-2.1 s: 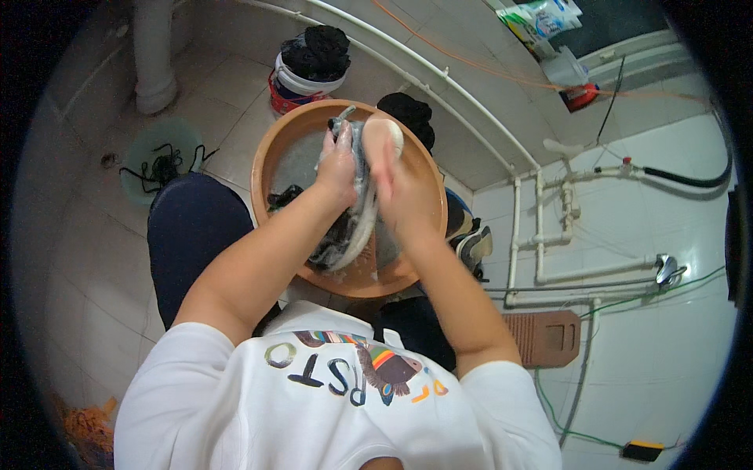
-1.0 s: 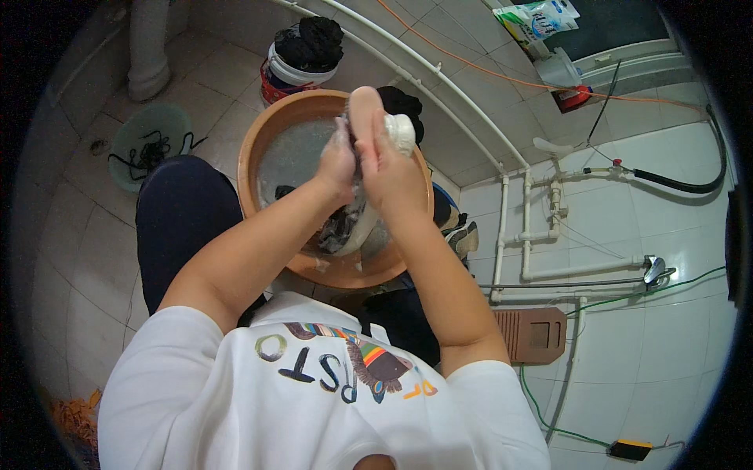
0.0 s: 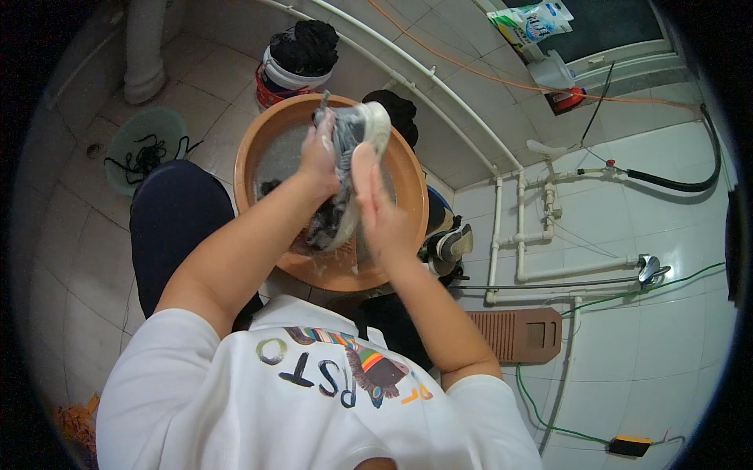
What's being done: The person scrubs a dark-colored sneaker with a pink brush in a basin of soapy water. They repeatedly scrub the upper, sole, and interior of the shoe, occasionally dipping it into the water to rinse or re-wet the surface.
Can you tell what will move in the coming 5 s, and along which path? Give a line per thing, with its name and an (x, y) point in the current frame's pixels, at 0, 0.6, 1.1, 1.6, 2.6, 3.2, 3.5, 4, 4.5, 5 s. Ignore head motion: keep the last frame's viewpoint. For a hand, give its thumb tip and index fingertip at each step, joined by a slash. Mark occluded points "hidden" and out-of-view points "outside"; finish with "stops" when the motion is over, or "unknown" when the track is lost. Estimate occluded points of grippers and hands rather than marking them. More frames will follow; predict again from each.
dark sneaker with white sole: (347, 176) (341, 177) (348, 183) (334, 182) (302, 203) (304, 207) (304, 202) (303, 207) (309, 214) (317, 221)
pink scrub brush: (366, 180) (378, 150) (402, 138) (360, 234) (351, 203) (350, 214) (324, 221) (345, 210) (344, 193) (354, 195)
left hand: (335, 113)/(346, 113) (323, 110)/(347, 108) (329, 112)/(360, 114) (302, 120)/(305, 122) (313, 212)/(314, 206) (317, 221)/(319, 215) (318, 226)/(321, 218) (313, 230)/(313, 226) (320, 232)/(321, 231) (326, 234)/(326, 236)
right hand: (362, 199)/(378, 166) (372, 172)/(392, 139) (391, 151)/(410, 132) (371, 205)/(337, 212) (345, 212)/(352, 185) (349, 226)/(351, 199) (325, 233)/(327, 205) (346, 220)/(350, 196) (347, 202)/(347, 177) (352, 204)/(354, 182)

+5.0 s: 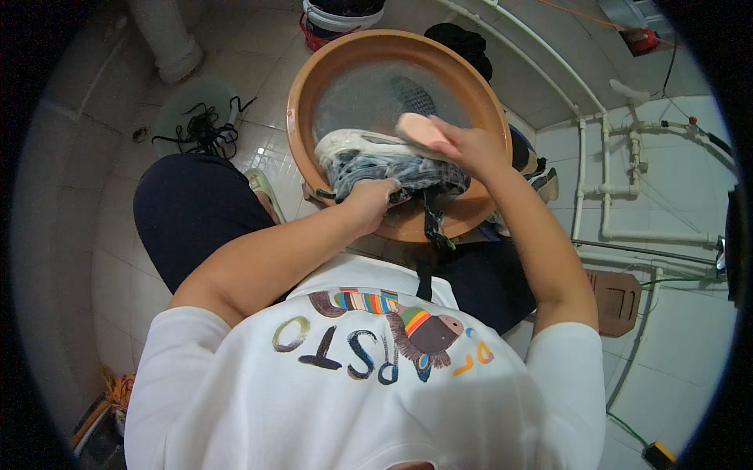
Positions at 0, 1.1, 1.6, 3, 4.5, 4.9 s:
dark sneaker with white sole: (388, 166) (387, 160) (388, 155) (414, 168) (418, 164) (422, 164)
pink scrub brush: (428, 135) (404, 164) (449, 152) (492, 126) (472, 122) (480, 120)
left hand: (399, 180)/(400, 182) (389, 173)/(391, 165) (389, 172)/(388, 165) (446, 148)/(451, 119) (439, 123)/(438, 99) (445, 123)/(441, 100)
right hand: (427, 146)/(426, 121) (406, 176)/(410, 159) (442, 161)/(448, 141) (480, 153)/(484, 131) (492, 132)/(490, 114) (492, 131)/(489, 116)

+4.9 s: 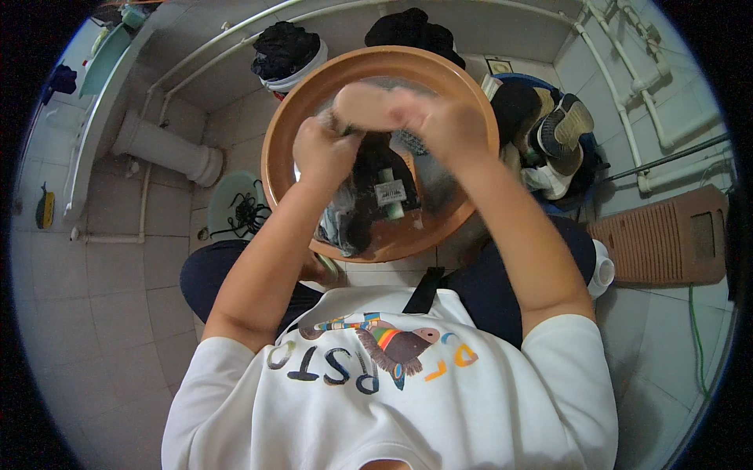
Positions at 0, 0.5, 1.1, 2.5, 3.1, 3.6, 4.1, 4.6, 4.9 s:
dark sneaker with white sole: (365, 182) (361, 167) (362, 153) (371, 195) (370, 193) (369, 193) (373, 195) stops
pink scrub brush: (382, 109) (415, 81) (423, 70) (405, 169) (412, 162) (416, 163) (417, 166) (402, 159) (398, 156)
left hand: (362, 132)/(348, 114) (355, 123)/(342, 104) (351, 112)/(334, 94) (348, 141)/(356, 136) (351, 147)/(339, 138) (334, 178)/(352, 154) (346, 195)/(361, 185) (361, 178)/(364, 173) (367, 188)/(369, 179)
right hand: (394, 113)/(398, 96) (413, 91)/(418, 76) (427, 70)/(436, 63) (373, 168)/(380, 160) (396, 169)/(394, 155) (399, 170)/(399, 166) (401, 167)/(403, 167) (389, 169)/(388, 160) (388, 168)/(394, 155)

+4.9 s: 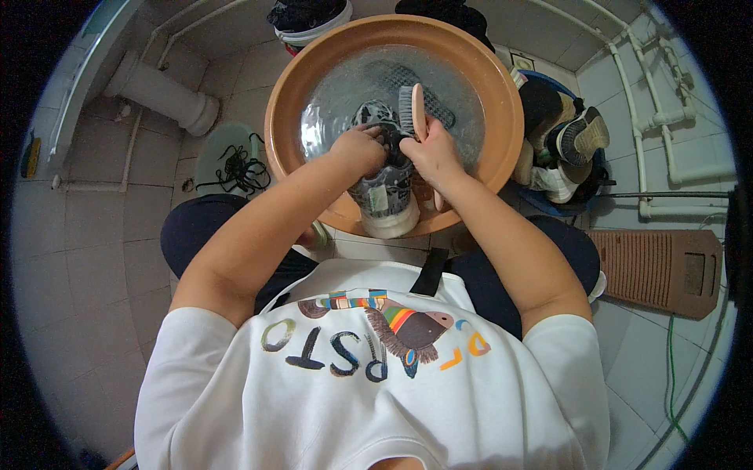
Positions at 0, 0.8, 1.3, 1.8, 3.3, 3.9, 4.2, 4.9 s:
dark sneaker with white sole: (385, 170) (372, 171) (364, 174) (377, 159) (383, 164) (381, 166) (386, 173) (383, 162)
pink scrub brush: (419, 129) (408, 104) (376, 155) (440, 105) (417, 117) (397, 136) (378, 147) (435, 150)
left hand: (377, 156)/(380, 147) (353, 153)/(360, 141) (350, 126)/(358, 121) (387, 208)/(379, 176) (380, 206)/(385, 203) (380, 209)/(380, 202) (382, 197)/(395, 177) (385, 206)/(383, 188)
right hand: (408, 140)/(414, 127) (395, 132)/(397, 118) (383, 169)/(381, 158) (420, 111)/(435, 89) (406, 133)/(417, 123) (394, 143)/(399, 133) (391, 152)/(391, 143) (436, 154)/(444, 140)

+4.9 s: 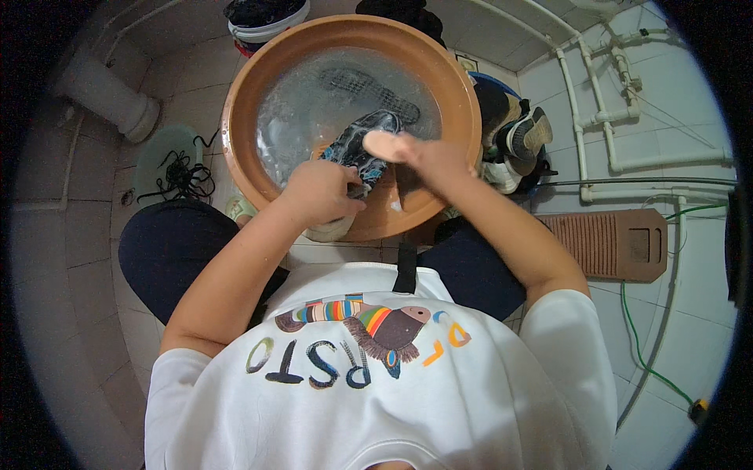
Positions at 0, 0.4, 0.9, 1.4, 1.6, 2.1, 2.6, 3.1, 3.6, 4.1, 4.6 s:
pink scrub brush: (398, 149) (375, 163) (380, 150) (397, 115) (342, 153) (368, 125) (390, 115) (355, 147) (381, 152) (407, 135) (378, 155)
right hand: (400, 153)/(405, 139) (382, 169)/(389, 150) (388, 158)/(391, 139) (388, 123)/(399, 109) (350, 150)/(367, 143) (358, 135)/(378, 129) (381, 122)/(398, 120) (363, 147)/(372, 134) (387, 160)/(394, 147) (402, 148)/(413, 140) (386, 162)/(391, 143)

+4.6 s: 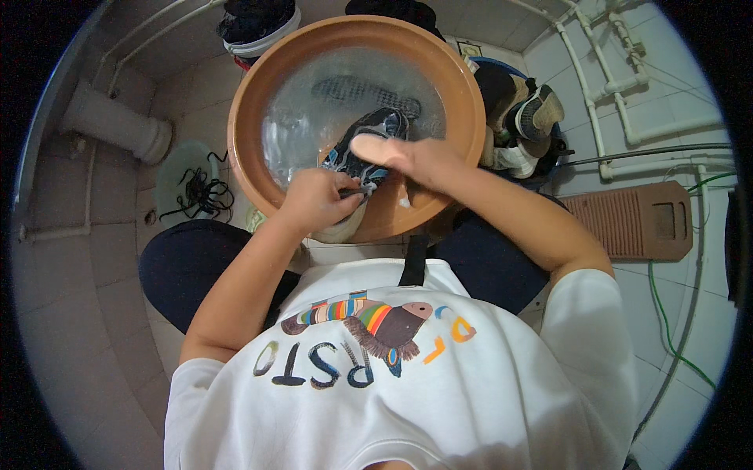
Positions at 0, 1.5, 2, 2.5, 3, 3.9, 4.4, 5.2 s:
dark sneaker with white sole: (358, 164) (360, 160) (363, 158) (346, 129) (367, 89) (338, 94) (339, 110) (338, 157)
pink scrub brush: (385, 153) (391, 113) (436, 105) (429, 102) (450, 82) (437, 97) (429, 103) (427, 102)
left hand: (358, 198)/(355, 185) (362, 199)/(360, 185) (359, 198)/(352, 183) (317, 107)/(318, 109) (382, 84)/(382, 70) (382, 168)/(396, 141) (383, 160)/(380, 149) (338, 190)/(325, 182)
right hand: (393, 158)/(397, 139) (384, 124)/(405, 123) (429, 99)/(430, 108) (430, 87)/(402, 104) (418, 96)/(424, 78) (428, 79)/(405, 84) (407, 110)/(403, 111) (424, 82)/(422, 100)

